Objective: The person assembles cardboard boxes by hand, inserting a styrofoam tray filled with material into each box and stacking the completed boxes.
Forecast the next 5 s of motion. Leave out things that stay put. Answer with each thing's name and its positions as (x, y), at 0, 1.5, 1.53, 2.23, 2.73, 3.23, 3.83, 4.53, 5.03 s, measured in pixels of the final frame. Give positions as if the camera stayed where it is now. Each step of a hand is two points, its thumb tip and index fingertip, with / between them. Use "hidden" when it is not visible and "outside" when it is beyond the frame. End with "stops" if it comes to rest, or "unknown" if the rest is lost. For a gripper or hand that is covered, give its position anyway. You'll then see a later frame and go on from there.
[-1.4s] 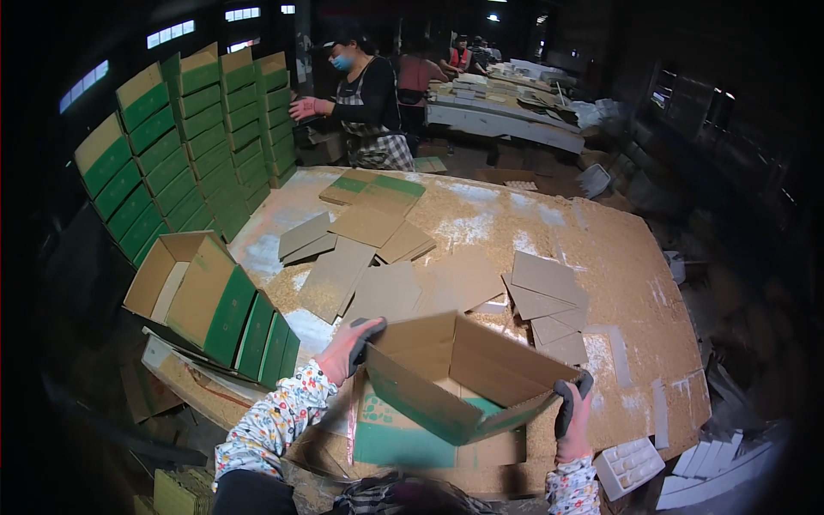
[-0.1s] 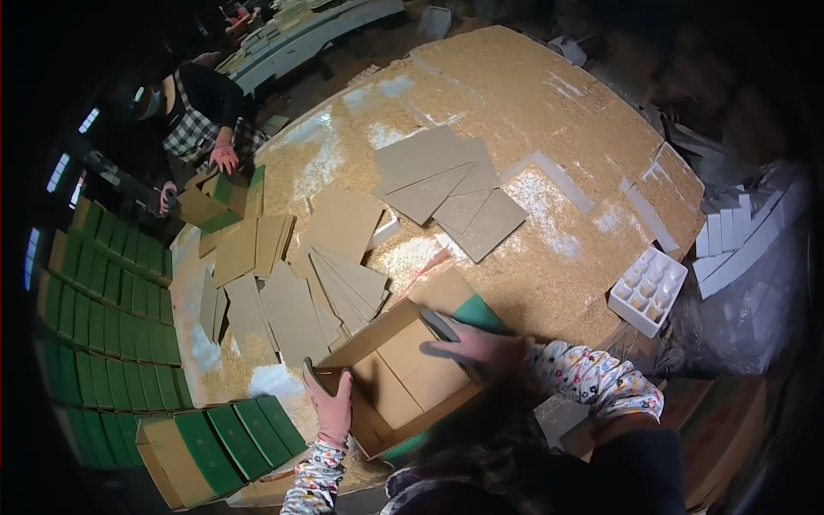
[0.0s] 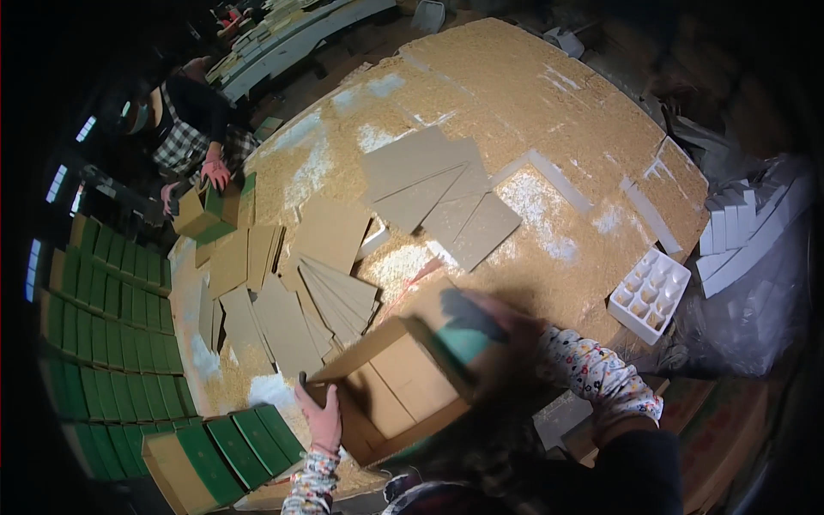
green and brown cardboard box: (386, 393) (425, 366) (428, 364) (402, 367) (395, 383) (395, 383) (363, 392) (168, 489) (168, 489)
green and brown cardboard box: (451, 328) (451, 328) (451, 328) (451, 328) (451, 328) (451, 328) (451, 328) (451, 328) (390, 389)
flat cardboard sheet: hidden (300, 321) (304, 317) (327, 308) (384, 366) (400, 385) (343, 382) (157, 511) (157, 511)
left hand: (329, 400)/(301, 385) (326, 347)/(319, 335) (322, 343)/(310, 336) (335, 333)/(294, 327) (380, 404)/(391, 405) (339, 386)/(322, 364) (283, 439)/(275, 424) (231, 502)/(234, 501) (346, 410)/(330, 413)
right hand: (467, 301)/(460, 277) (483, 351)/(474, 321) (473, 347)/(472, 318) (484, 360)/(486, 334) (420, 400)/(406, 362) (459, 313)/(438, 285) (419, 349)/(403, 340) (228, 449)/(228, 424) (471, 317)/(471, 306)

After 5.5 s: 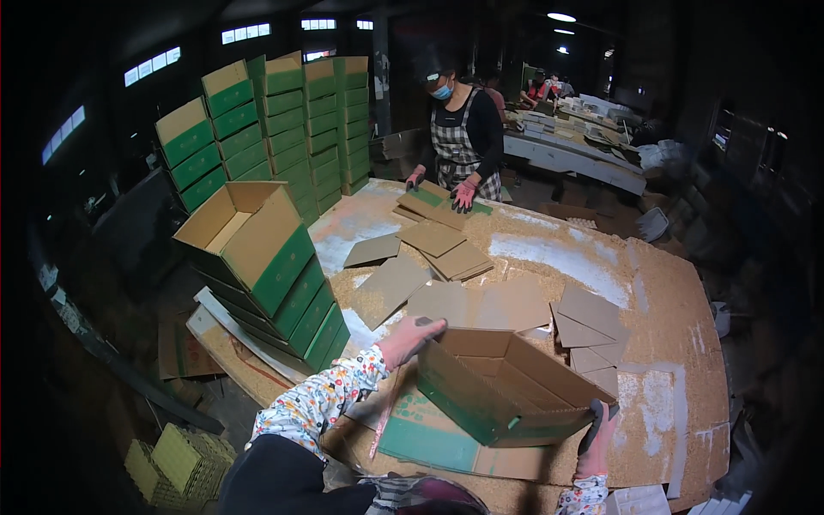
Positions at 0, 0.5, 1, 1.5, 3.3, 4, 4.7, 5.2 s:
green and brown cardboard box: (509, 386) (494, 412) (495, 423) (487, 416) (515, 417) stops
filled white styrofoam tray: hidden hidden hidden hidden (525, 394) (510, 413) (524, 411) (524, 411)
flat cardboard sheet: hidden hidden (436, 320) (436, 320) (436, 320) (438, 317) (509, 313) (515, 414)
left hand: (446, 333)/(447, 340) (479, 413)/(461, 360) (464, 429)/(450, 423) (450, 375)/(446, 358) (500, 355)/(500, 344) (458, 352)/(445, 322) (467, 345)/(490, 320) (494, 453)/(503, 443)
right hand: (597, 403)/(600, 397) (558, 400)/(556, 396) (558, 435)/(552, 424) (540, 421)/(540, 411) (572, 431)/(575, 407) (549, 423)/(560, 425) (568, 456)/(575, 444) (566, 408)/(579, 381)

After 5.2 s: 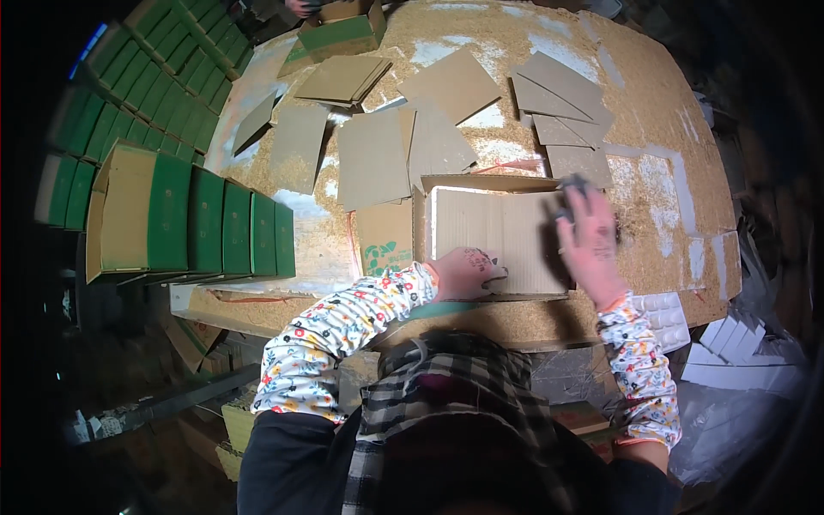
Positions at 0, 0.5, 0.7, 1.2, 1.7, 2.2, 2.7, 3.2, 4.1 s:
green and brown cardboard box: (496, 238) (496, 238) (487, 240) (388, 139) (118, 182) stops
green and brown cardboard box: (393, 251) (393, 251) (393, 251) (393, 251) (393, 251) (465, 251) (574, 218) (587, 238) (576, 221)
flat cardboard sheet: (500, 241) (496, 231) (496, 231) (396, 108) hidden hidden hidden hidden hidden
left hand: (492, 290)/(499, 273) (452, 229)/(443, 199) (449, 227)/(423, 220) (218, 247)/(192, 234) (123, 269)/(130, 261) (401, 245)/(367, 255) (449, 161)/(442, 158) (533, 263)/(509, 248) (496, 274)/(492, 234)
right hand: (563, 220)/(571, 183) (601, 207)/(598, 185) (533, 241)/(530, 224) (486, 132)/(475, 121) (154, 152)/(170, 151) (541, 269)/(561, 248) (664, 210)/(654, 200) (619, 198)/(623, 189) (655, 231)/(618, 214)

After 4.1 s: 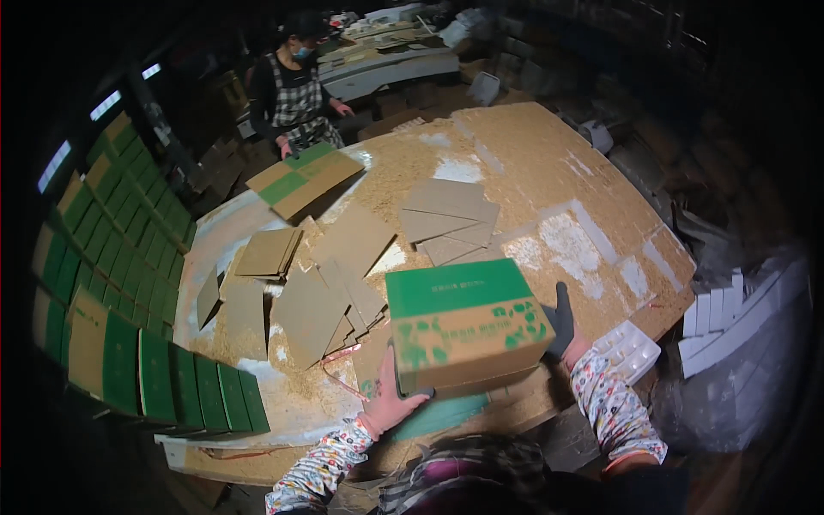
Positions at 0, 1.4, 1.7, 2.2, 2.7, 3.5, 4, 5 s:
green and brown cardboard box: (466, 326) (440, 342) (475, 358) (468, 340) (463, 335) (446, 349) (99, 235) (69, 341)
green and brown cardboard box: (438, 409) (438, 409) (438, 409) (438, 409) (438, 409) (438, 409) (438, 409) (448, 358)
filled white styrofoam tray: hidden (537, 277) (470, 317) (469, 343) hidden hidden hidden hidden
flat cardboard sheet: (309, 315) (309, 315) (309, 315) (312, 303) (452, 339) (444, 353) hidden hidden
left hand: (420, 395)/(408, 363) (374, 317)/(383, 314) (405, 294)/(418, 286) (361, 303)/(351, 293) (458, 401)/(464, 387) (410, 357)/(403, 361) unknown
right hand: (547, 293)/(508, 298) (592, 315)/(594, 295) (531, 314)/(526, 301) (527, 323)/(534, 304) (472, 362)/(474, 325) (485, 328)/(483, 313) (187, 266)/(196, 258) (514, 325)/(518, 316)

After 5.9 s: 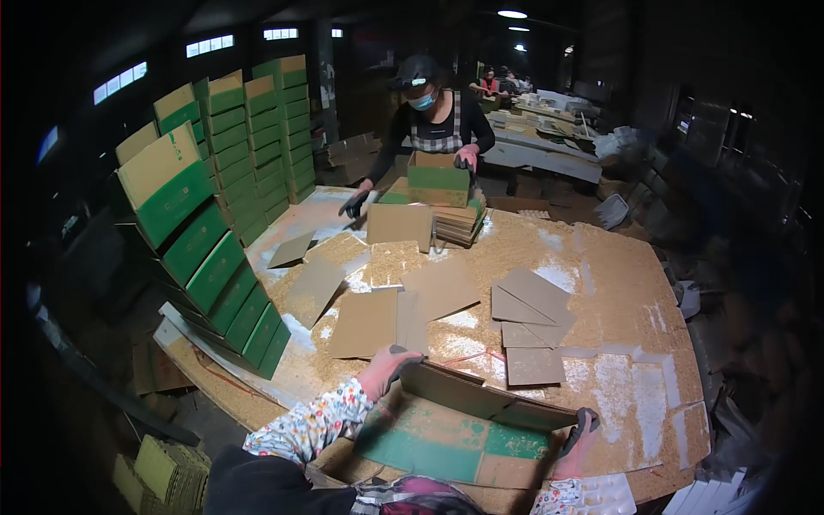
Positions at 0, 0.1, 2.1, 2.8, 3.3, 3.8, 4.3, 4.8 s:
green and brown cardboard box: (483, 399) (480, 396) (408, 414) (454, 408) (490, 415) (483, 407) (483, 407) (464, 418)
filled white styrofoam tray: hidden hidden (691, 449) (596, 408) (479, 403) (455, 371) (455, 371) hidden
flat cardboard sheet: (364, 324) (364, 324) (364, 324) (364, 324) (364, 324) (477, 381) (483, 410) (462, 415)
left hand: (421, 361)/(420, 354) (413, 344)/(415, 353) (397, 370)/(386, 358) (416, 364)/(422, 352) (445, 356)/(440, 343) (472, 427)/(476, 421) (468, 418)/(473, 395) (431, 411)/(415, 410)
right hand: (586, 422)/(581, 420) (579, 417)/(574, 416) (692, 481)/(687, 485) (605, 465)/(618, 447) (532, 424)/(533, 421) (544, 394)/(569, 372) (505, 408)/(497, 395) (501, 408)/(503, 394)

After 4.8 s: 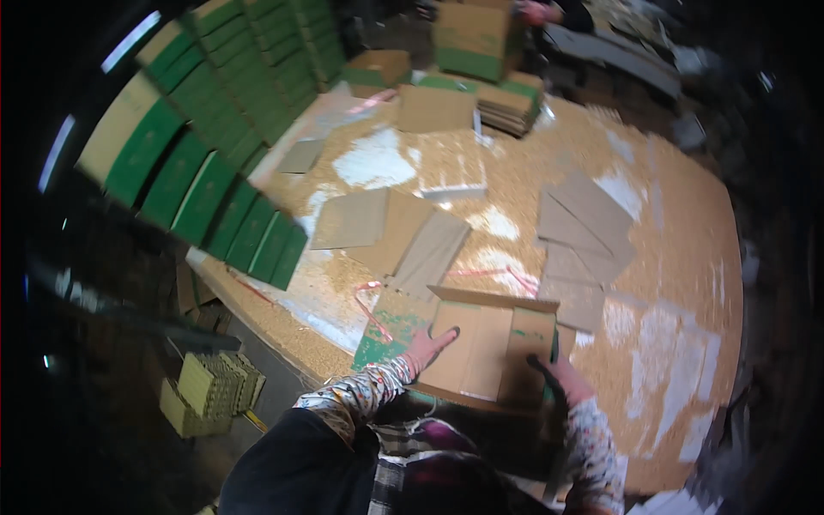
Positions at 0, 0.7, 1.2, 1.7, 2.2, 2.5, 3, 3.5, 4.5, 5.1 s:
green and brown cardboard box: (203, 200) (203, 200) (203, 200) (248, 192) (240, 173) (223, 161) (218, 139) stops
green and brown cardboard box: (174, 178) (174, 178) (174, 178) (213, 161) (215, 139) (208, 140) (201, 121) stops
green and brown cardboard box: (131, 142) (131, 142) (131, 142) (181, 125) (195, 100) (194, 112) (183, 107) stops
green and brown cardboard box: (489, 354) (176, 3) (120, 51) hidden hidden hidden hidden (162, 75) stops
green and brown cardboard box: (393, 337) (393, 337) (393, 337) (393, 337) (393, 337) (393, 337) (393, 337) (441, 332) (535, 402) (562, 420)
stack of green cardboard boxes: (260, 238) (260, 238) (247, 208) (299, 240) (273, 218) (253, 200) (259, 177) stops
left hand: (457, 335)/(443, 327) (105, 142)/(108, 145) (185, 200)/(173, 199) (190, 195)/(195, 173) (181, 170)/(180, 156) (184, 141)/(181, 143) (231, 223)/(236, 219) (403, 333)/(412, 317) (468, 304)/(459, 290) (515, 423)/(526, 400)
right hand: (530, 359)/(540, 338) (212, 17)/(235, 19) (138, 70)/(152, 51) (271, 211)/(285, 209) (268, 208)/(284, 209) (257, 208)/(272, 209) (297, 305)/(317, 297) (433, 372)/(467, 361) (613, 417)/(626, 402) (581, 409)/(636, 406)

